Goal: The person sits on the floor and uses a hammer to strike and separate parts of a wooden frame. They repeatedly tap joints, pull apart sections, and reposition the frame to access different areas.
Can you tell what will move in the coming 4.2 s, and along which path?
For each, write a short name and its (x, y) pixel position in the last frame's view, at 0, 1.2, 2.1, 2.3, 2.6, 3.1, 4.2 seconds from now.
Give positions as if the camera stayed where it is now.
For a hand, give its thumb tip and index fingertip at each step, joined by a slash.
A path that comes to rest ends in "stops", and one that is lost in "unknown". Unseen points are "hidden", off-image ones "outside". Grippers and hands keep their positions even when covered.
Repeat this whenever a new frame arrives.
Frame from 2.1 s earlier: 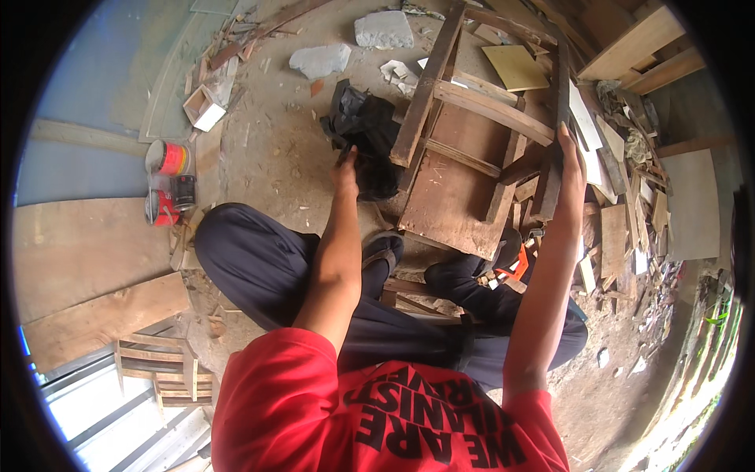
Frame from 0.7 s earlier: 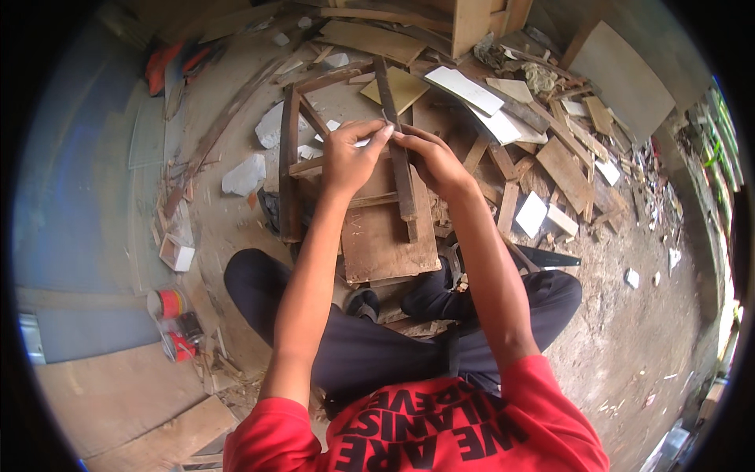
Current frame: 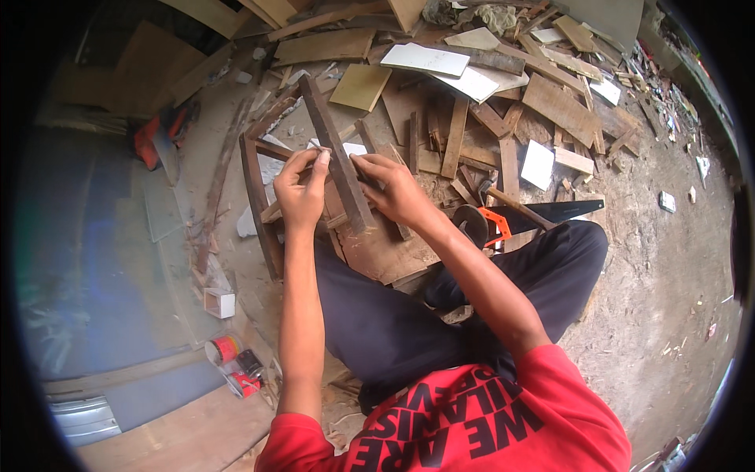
wooden stool frame: (330, 183) (329, 182) (342, 171) (341, 171) (340, 172) (320, 174) (315, 164)
metal nail: (319, 147) (328, 140) (338, 147) (329, 144) (336, 146) (316, 138) (257, 210)
left hand: (324, 155)/(325, 154) (335, 149)/(335, 147) (343, 154)/(342, 153) (337, 154)/(339, 152) (336, 149)/(337, 150) (323, 144)/(331, 148) (257, 208)/(267, 213)
right hand: (363, 188)/(353, 155) (371, 181)/(363, 149) (374, 191)/(379, 159) (376, 191)/(378, 158) (380, 194)/(372, 159) (357, 155)/(375, 143) (392, 158)/(406, 167)

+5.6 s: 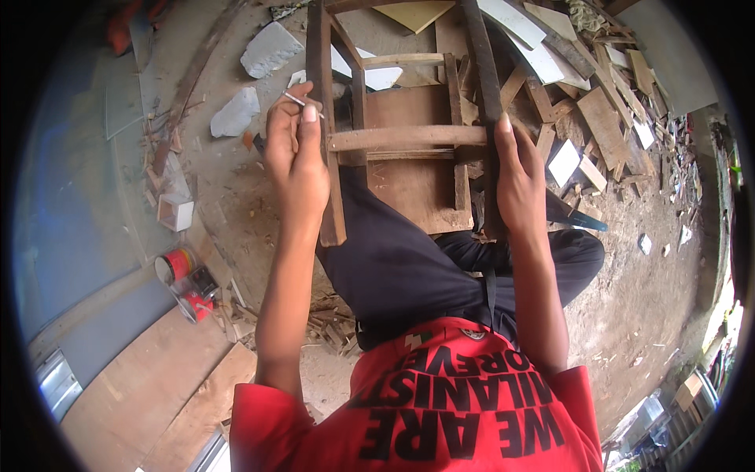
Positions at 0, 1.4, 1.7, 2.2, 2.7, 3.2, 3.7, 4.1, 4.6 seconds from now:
wooden stool frame: (407, 118) (415, 130) (415, 126) (416, 124) (439, 115) (457, 115) (460, 120) (467, 134) (423, 114)
metal nail: (303, 105) (466, 65) (466, 63) (453, 51) (465, 84) (475, 118) (475, 122) (480, 121) (489, 121)
claw hammer with wooden handle: (546, 193) (546, 193) (546, 193) (546, 193) (546, 193) (546, 193) (546, 193) (532, 181) (570, 143)
left hand: (309, 108)/(320, 106) (458, 83)/(448, 74) (458, 82)/(449, 73) (458, 71)/(460, 64) (479, 99)/(471, 85) (463, 116)/(460, 106) (462, 122)/(459, 113) (480, 126)/(474, 122) (487, 129)/(481, 119)
right hand: (508, 120)/(493, 127) (482, 148)/(489, 113) (498, 152)/(498, 112) (491, 147)/(498, 116) (483, 155)/(496, 115) (480, 162)/(495, 113) (484, 164)/(494, 115) (522, 174)/(531, 168) (572, 166)/(571, 171)

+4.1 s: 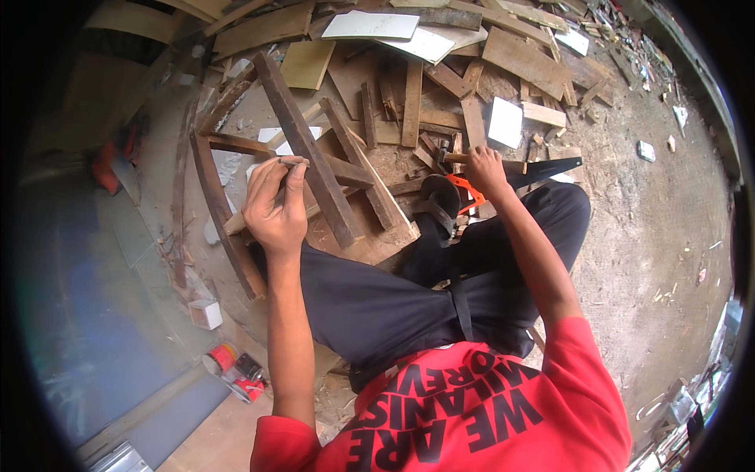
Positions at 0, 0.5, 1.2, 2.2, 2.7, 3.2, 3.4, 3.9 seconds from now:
wooden stool frame: (297, 177) (262, 184) (260, 183) (264, 183) (282, 170) (283, 170) (277, 169) (286, 169)
claw hammer with wooden handle: (478, 162) (453, 105) (343, 108) (350, 127) (396, 162) (349, 160) (339, 153) (348, 119)
left hand: (302, 164)/(299, 163) (310, 162)/(304, 158) (323, 161)/(314, 156) (324, 162)/(314, 159) (294, 148)/(299, 158) (307, 160)/(303, 168) (307, 150)/(309, 171) (320, 153)/(317, 167)
right hand: (465, 161)/(471, 150) (471, 124)/(481, 129) (404, 165)/(405, 130) (419, 174)/(434, 149) (419, 214)/(423, 200) (400, 229)/(412, 198) (395, 215)/(417, 200) (393, 202)/(425, 194)

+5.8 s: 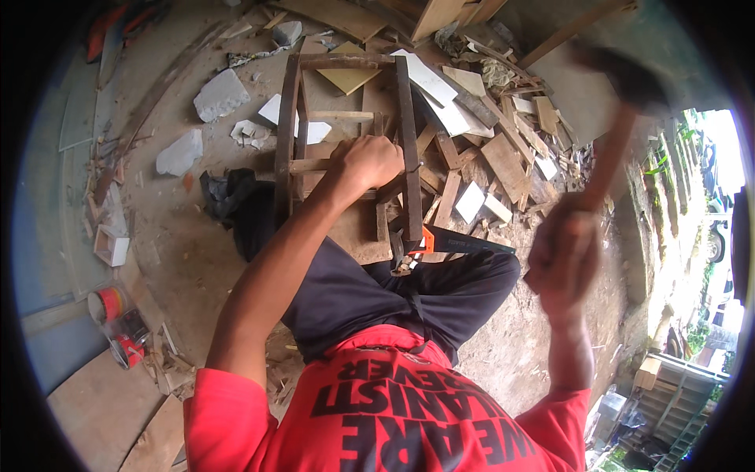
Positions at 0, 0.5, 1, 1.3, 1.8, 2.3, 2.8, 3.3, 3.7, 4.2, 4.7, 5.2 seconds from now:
claw hammer with wooden handle: (608, 159) (515, 187) (483, 202) (479, 192) (484, 218) (676, 186) (497, 181) (500, 200) (481, 197) (449, 148) (438, 161) hidden
left hand: (387, 159)/(379, 163) (391, 160)/(382, 163) (393, 157)/(383, 161) (392, 159)/(383, 164) (394, 159)/(385, 163) (391, 158)/(382, 161) (401, 156)/(393, 159) (397, 163)/(394, 162) (395, 157)/(387, 157) (393, 185)/(391, 171) (394, 201)/(377, 194) (385, 196)/(377, 194)
right hand: (576, 213)/(542, 221) (494, 237)/(494, 238) (484, 248)/(487, 250) (481, 236)/(486, 235) (483, 253)/(487, 256) (622, 223)/(560, 231) (509, 230)/(488, 267) (518, 238)/(503, 278) (500, 236)/(493, 272) (408, 195)/(428, 195) (409, 209)/(418, 204) (409, 207)/(422, 202)

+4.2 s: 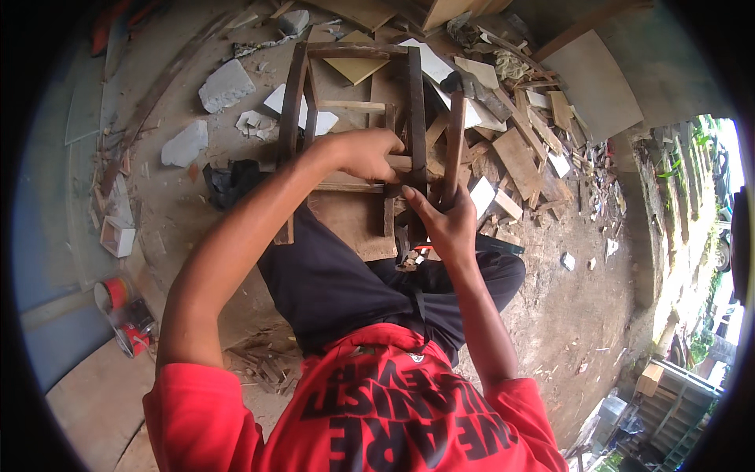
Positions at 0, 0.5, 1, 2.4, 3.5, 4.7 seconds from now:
wooden stool frame: (352, 144) (354, 142) (350, 140) (363, 140) (358, 139) (367, 135)
claw hammer with wooden handle: (454, 144) (442, 157) hidden (465, 175) (436, 216) (416, 144)
left hand: (394, 182)/(393, 166) (394, 200)/(377, 192) (385, 195)/(377, 191) (427, 86)/(411, 87) (423, 86)/(411, 86) (407, 85)/(406, 87)
right hand: (409, 194)/(432, 193) (410, 209)/(420, 202) (410, 207)/(425, 199) (460, 207)/(438, 218) (443, 257)/(425, 276) (392, 189)/(407, 169)

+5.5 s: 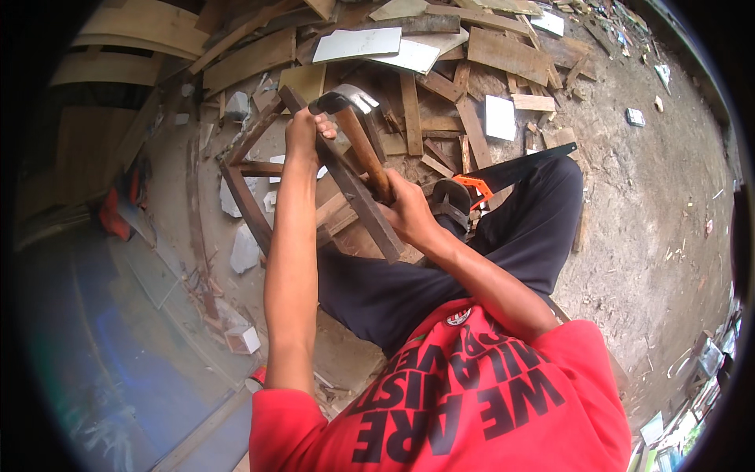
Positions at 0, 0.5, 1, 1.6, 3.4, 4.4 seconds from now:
wooden stool frame: (316, 183) (315, 187) (317, 188) (318, 190) (347, 171) (336, 169)
claw hammer with wooden handle: (363, 147) (362, 148) (364, 150) (440, 162) (441, 181) (528, 19)
left hand: (319, 105)/(314, 112) (319, 107)/(312, 113) (317, 106)/(310, 112) (333, 92)/(325, 103) (348, 88)/(357, 95) (341, 87)/(351, 93)
right hand: (369, 206)/(376, 182) (368, 207)/(373, 182) (370, 209)/(374, 180) (455, 219)/(466, 211) (458, 253)/(481, 256) (491, 325)/(481, 292)

